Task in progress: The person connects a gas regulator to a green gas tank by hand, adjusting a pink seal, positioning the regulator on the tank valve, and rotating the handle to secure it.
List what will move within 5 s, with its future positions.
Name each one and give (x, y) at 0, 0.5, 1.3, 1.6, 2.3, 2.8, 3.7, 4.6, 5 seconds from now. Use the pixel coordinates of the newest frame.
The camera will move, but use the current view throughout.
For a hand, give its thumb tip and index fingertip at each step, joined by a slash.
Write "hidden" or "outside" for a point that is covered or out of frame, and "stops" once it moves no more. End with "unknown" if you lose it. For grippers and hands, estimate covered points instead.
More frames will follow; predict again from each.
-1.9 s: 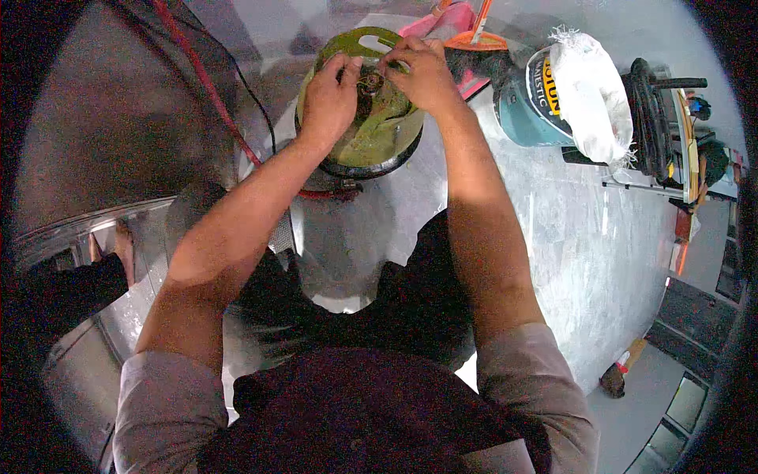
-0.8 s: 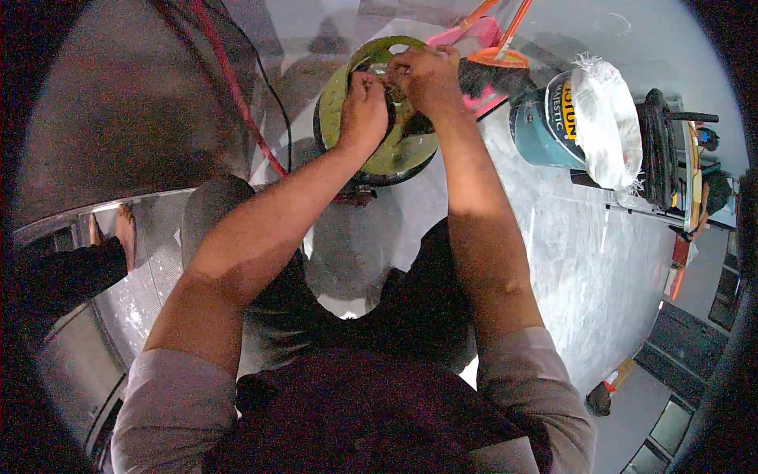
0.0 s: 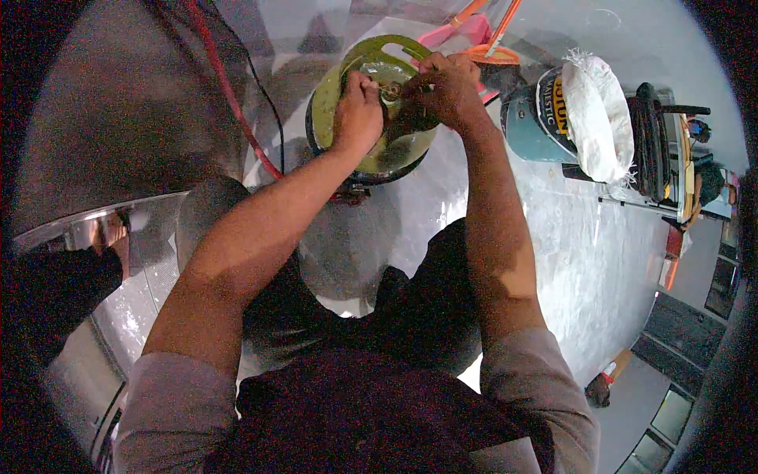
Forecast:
left hand: (374, 80)/(368, 83) (369, 67)/(384, 74) (368, 63)/(388, 65) (368, 60)/(380, 68) (383, 81)/(378, 74) (385, 92)/(381, 80) (379, 96)/(373, 74) (375, 95)/(375, 71) (371, 92)/(375, 69)
right hand: (423, 90)/(425, 71) (410, 85)/(413, 76) (400, 68)/(409, 59) (388, 73)/(394, 64) (401, 60)/(404, 51) (388, 70)/(390, 60) (416, 75)/(411, 69) (417, 85)/(410, 79) (426, 92)/(411, 85)

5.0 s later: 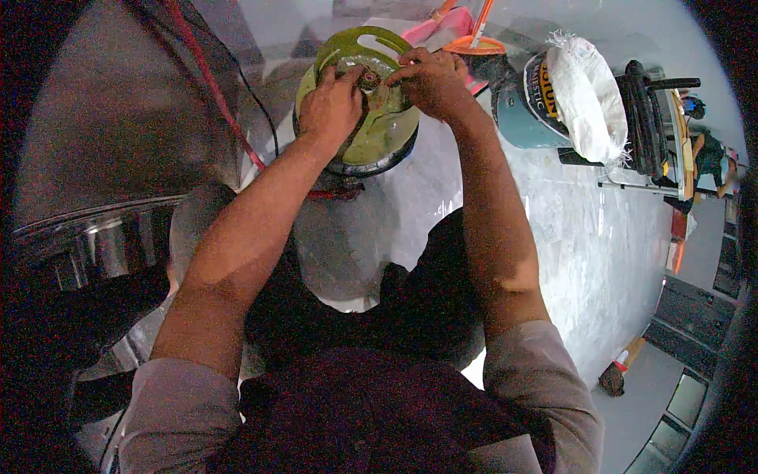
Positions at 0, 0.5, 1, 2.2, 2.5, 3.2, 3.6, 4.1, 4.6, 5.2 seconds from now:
left hand: (356, 89)/(358, 66) (351, 67)/(347, 61) (351, 69)/(354, 71) (354, 66)/(361, 67) (356, 66)/(361, 70) (371, 86)/(368, 71) (371, 92)/(362, 74) (366, 91)/(353, 73) (373, 99)/(368, 78) (357, 82)/(351, 75)
right hand: (409, 84)/(395, 79) (407, 80)/(405, 70) (373, 60)/(378, 53) (368, 59)/(374, 49) (367, 65)/(367, 55) (389, 64)/(386, 58) stops

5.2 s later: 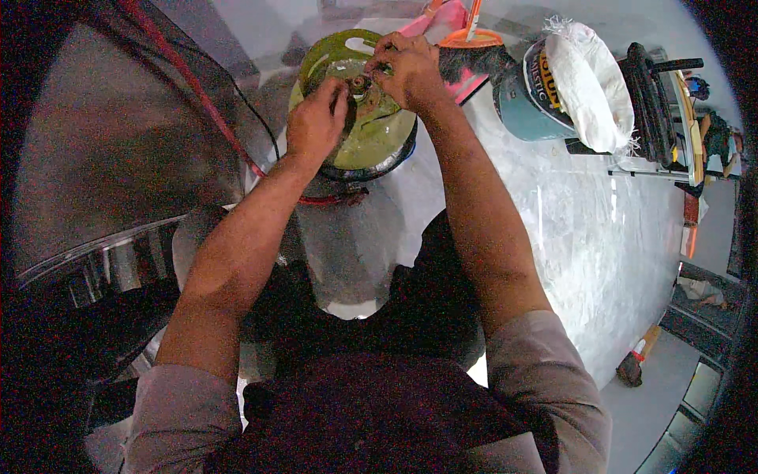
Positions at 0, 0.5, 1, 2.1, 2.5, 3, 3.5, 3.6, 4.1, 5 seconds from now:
left hand: (345, 89)/(339, 82) (362, 89)/(353, 72) (360, 89)/(355, 73) (357, 92)/(350, 72) (362, 95)/(351, 82) (354, 92)/(348, 82) (354, 88)/(346, 79) (355, 87)/(347, 77) (355, 85)/(347, 72) (362, 200)/(344, 189)
right hand: (375, 72)/(374, 63) (374, 71)/(375, 60) (372, 68)/(375, 59) (369, 74)/(376, 62) (354, 90)/(367, 71) (349, 87)/(365, 75) (348, 87)/(364, 76) (347, 82)/(365, 68) (361, 86)/(365, 79) (351, 66)/(358, 49)

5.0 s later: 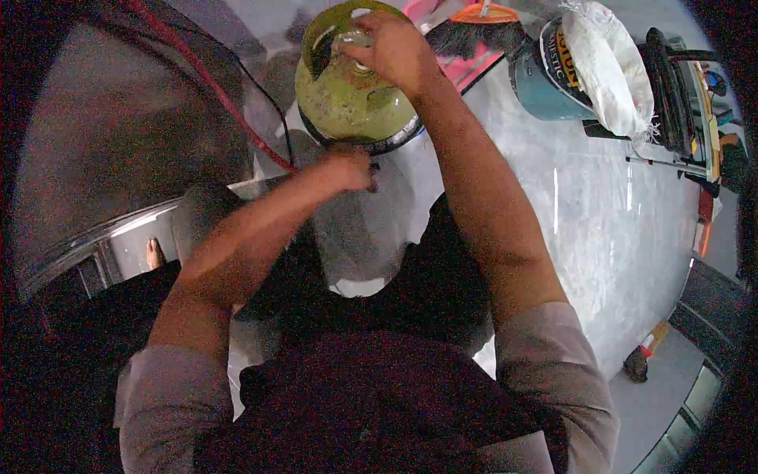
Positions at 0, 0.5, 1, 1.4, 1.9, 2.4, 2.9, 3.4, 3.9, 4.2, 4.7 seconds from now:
gas regulator with red hose: (368, 173) (358, 160) (358, 164) (370, 179) (358, 36) (359, 42) (353, 47) (349, 47) (358, 56) (366, 54) (375, 53)
left hand: (371, 176)/(353, 164) (368, 163)/(369, 147) (363, 173)/(372, 156) (366, 179)/(367, 160) (374, 46)/(365, 30) (377, 49)/(366, 34) (352, 20)/(347, 19) (361, 10)/(339, 16) (369, 12)/(347, 18) (366, 3)/(350, 18) (363, 19)/(353, 18)
right hand: (355, 37)/(362, 21) (363, 61)/(363, 46) (358, 68)/(365, 44) (382, 10)/(377, 2) (386, 9)/(373, 7) (367, 22)/(364, 12) (378, 25)/(367, 11) (389, 11)/(385, 15) (395, 13)/(396, 2) (394, 33)/(391, 21) (387, 42)/(385, 19)

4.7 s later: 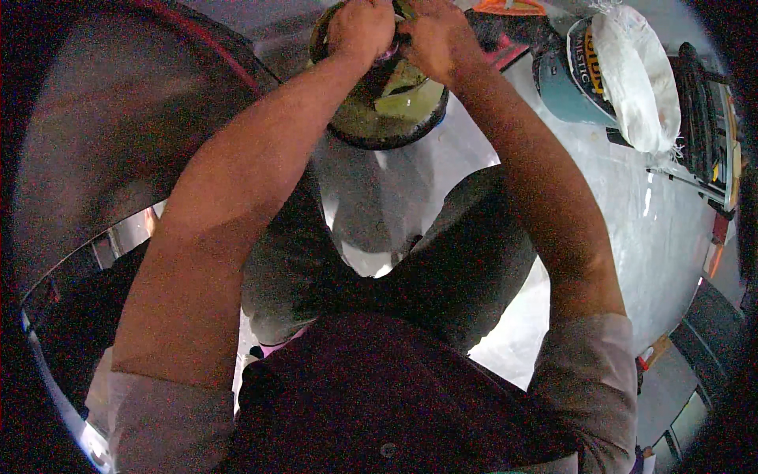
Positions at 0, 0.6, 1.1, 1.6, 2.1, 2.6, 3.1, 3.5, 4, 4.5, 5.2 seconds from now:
gas regulator with red hose: (387, 47) (397, 45) (398, 39) (381, 43) (372, 40) (378, 46) (374, 36) (358, 38) (338, 41) (346, 43) (373, 38)
left hand: (376, 11)/(365, 9) (384, 6)/(374, 9) (384, 9)/(373, 7) outside/(363, 5) (398, 24)/(388, 17) (374, 5)/(355, 18) (367, 0)/(340, 12) outside/(348, 17) outside/(351, 11) (354, 14)/(359, 4) outside/(374, 12)
right hand: (399, 37)/(398, 12) (421, 33)/(419, 28) (401, 49)/(397, 30) (401, 50)/(407, 30) (411, 54)/(440, 20) (410, 56)/(429, 17) (404, 50)/(430, 19) (520, 118)/(512, 109) (562, 135)/(578, 135) (578, 139)/(581, 145) (523, 135)/(530, 138)

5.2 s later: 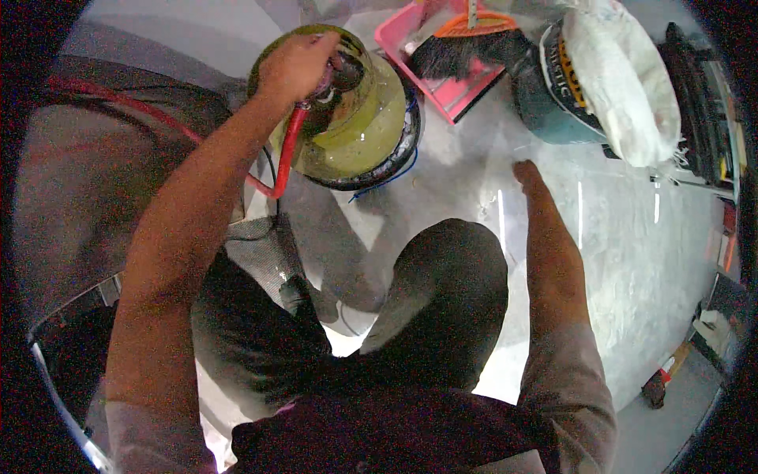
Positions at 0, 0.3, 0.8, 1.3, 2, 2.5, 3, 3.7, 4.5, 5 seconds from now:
gas regulator with red hose: (324, 81) (333, 78) (333, 70) (328, 73) (326, 80) (324, 80) (325, 85) (365, 220) (353, 201) (302, 227)
small thin rubber seal: hidden hidden (393, 64) (398, 59) (386, 63) (380, 62) (382, 62) (388, 57) (332, 83) (321, 76)
left hand: (329, 38)/(325, 53) (348, 41)/(337, 51) (353, 35)/(337, 52) (343, 40)/(328, 38) (339, 58)/(328, 55) (339, 56)/(329, 56) (336, 53)/(315, 44) (380, 219)/(369, 208) (367, 211)/(365, 207) (310, 97)/(312, 99)
right hand: (513, 165)/(521, 167) (401, 102)/(402, 98) (402, 61)/(404, 55) (398, 62)/(402, 56) (388, 62)/(387, 57) (385, 61)/(384, 57) (382, 66)/(381, 62) (397, 53)/(396, 42) (333, 80)/(334, 66) (325, 60)/(332, 49)

